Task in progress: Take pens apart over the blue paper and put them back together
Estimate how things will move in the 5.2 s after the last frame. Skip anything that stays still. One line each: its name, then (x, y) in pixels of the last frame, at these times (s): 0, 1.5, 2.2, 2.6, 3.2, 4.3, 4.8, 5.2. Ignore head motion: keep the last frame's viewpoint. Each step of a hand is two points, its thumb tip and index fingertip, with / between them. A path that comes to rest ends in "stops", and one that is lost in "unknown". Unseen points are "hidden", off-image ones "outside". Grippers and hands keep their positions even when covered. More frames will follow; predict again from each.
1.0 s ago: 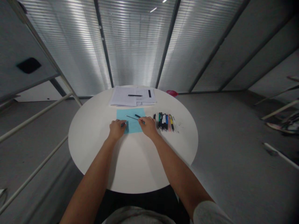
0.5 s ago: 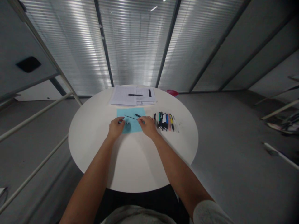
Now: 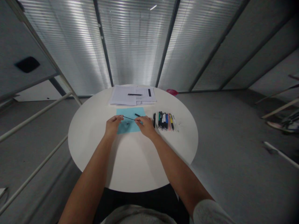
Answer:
green and black pen barrel: (138, 115) (138, 115) (141, 117) (140, 117) (140, 114) (139, 119) (134, 121) (135, 120)
small white plastic pen insert: hidden hidden (115, 120) (115, 120) (116, 120) (117, 121) (125, 122) (128, 120)
left hand: (123, 116)/(123, 118) (120, 120)/(121, 119) (116, 121)/(119, 118) (116, 121)/(119, 118) (117, 121)/(120, 119) (118, 121)/(121, 119) (128, 123)/(130, 122) (127, 120)/(127, 120)
right hand: (136, 121)/(134, 121) (139, 122)/(138, 123) (148, 121)/(146, 117) (144, 123)/(141, 118) (144, 120)/(142, 114) (140, 120)/(140, 119) (133, 123)/(133, 122) (134, 122)/(133, 120)

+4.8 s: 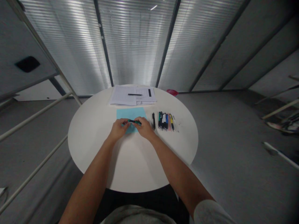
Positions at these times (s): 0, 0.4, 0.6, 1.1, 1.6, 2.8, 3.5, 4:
left hand: (129, 124)/(130, 122) (128, 120)/(128, 120) (126, 119)/(125, 119) (127, 120)/(126, 119) (129, 121)/(128, 119) (128, 124)/(124, 109) (124, 123)/(125, 117) (129, 121)/(129, 122)
right hand: (134, 123)/(133, 122) (134, 122)/(134, 120) (135, 121)/(134, 120) (135, 122)/(134, 120) (134, 122)/(133, 121) (135, 120)/(134, 121) (140, 123)/(138, 121) (135, 121)/(135, 119)

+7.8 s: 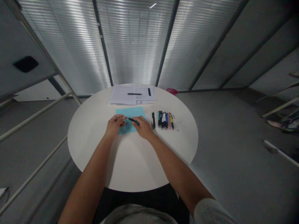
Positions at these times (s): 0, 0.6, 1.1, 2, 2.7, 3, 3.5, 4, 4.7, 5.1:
left hand: (125, 118)/(123, 117) (128, 120)/(126, 119) (128, 120)/(127, 121) (128, 120)/(127, 120) (125, 125)/(127, 124) (128, 126)/(129, 125) (127, 122)/(127, 121) unknown

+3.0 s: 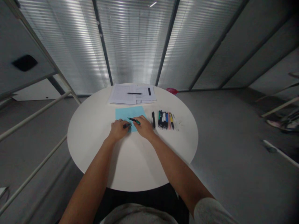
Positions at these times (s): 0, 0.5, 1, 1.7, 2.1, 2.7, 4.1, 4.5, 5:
small silver pen tip: (129, 125) (127, 121) (127, 121) (128, 121) (128, 121) (129, 122) (128, 120) stops
right hand: (134, 122)/(132, 119) (134, 122)/(133, 119) (134, 122)/(132, 119) (135, 123)/(132, 120) (135, 123)/(131, 120) (135, 125)/(135, 124) (136, 123)/(133, 121) (135, 124)/(134, 122) (134, 123)/(134, 125)

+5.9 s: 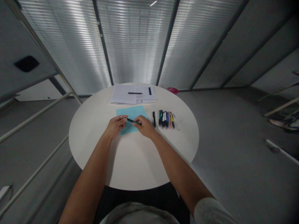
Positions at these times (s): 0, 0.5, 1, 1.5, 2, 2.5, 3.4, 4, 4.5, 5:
green and black pen barrel: (135, 122) (135, 122) (134, 122) (135, 120) (149, 118) (147, 120) (138, 116) (144, 117) (142, 121) (157, 110)
small silver pen tip: (126, 118) (126, 118) (126, 119) (123, 116) (139, 127) (139, 125) (135, 123) (139, 131) (140, 135) hidden
left hand: (127, 120)/(127, 118) (127, 120)/(127, 117) (127, 120)/(127, 118) (125, 117)/(124, 116) (125, 126)/(128, 121) (123, 126)/(126, 124) stops
right hand: (133, 123)/(134, 123) (133, 122)/(135, 124) (134, 121)/(135, 125) (139, 116)/(137, 118) (158, 107)/(152, 115) (148, 108)/(146, 116) (134, 118)/(134, 119) (140, 117)/(141, 109) (138, 119)/(139, 110) (153, 118)/(153, 107)

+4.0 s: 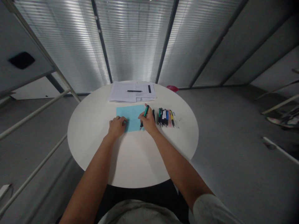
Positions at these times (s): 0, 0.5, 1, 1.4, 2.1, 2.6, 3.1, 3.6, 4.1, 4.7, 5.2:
green and black pen barrel: (145, 116) (142, 119) (158, 108) (158, 111) (158, 116) stops
left hand: (124, 124)/(127, 121) (124, 124)/(127, 122) (124, 124)/(127, 122) (124, 124)/(127, 121) (129, 126)/(130, 120) (130, 144)/(126, 131) (130, 144)/(126, 131) unknown
right hand: (140, 116)/(142, 108) (138, 117)/(140, 109) (154, 116)/(154, 105) (157, 115)/(153, 110) (135, 123)/(136, 115) (137, 143)/(140, 130) unknown

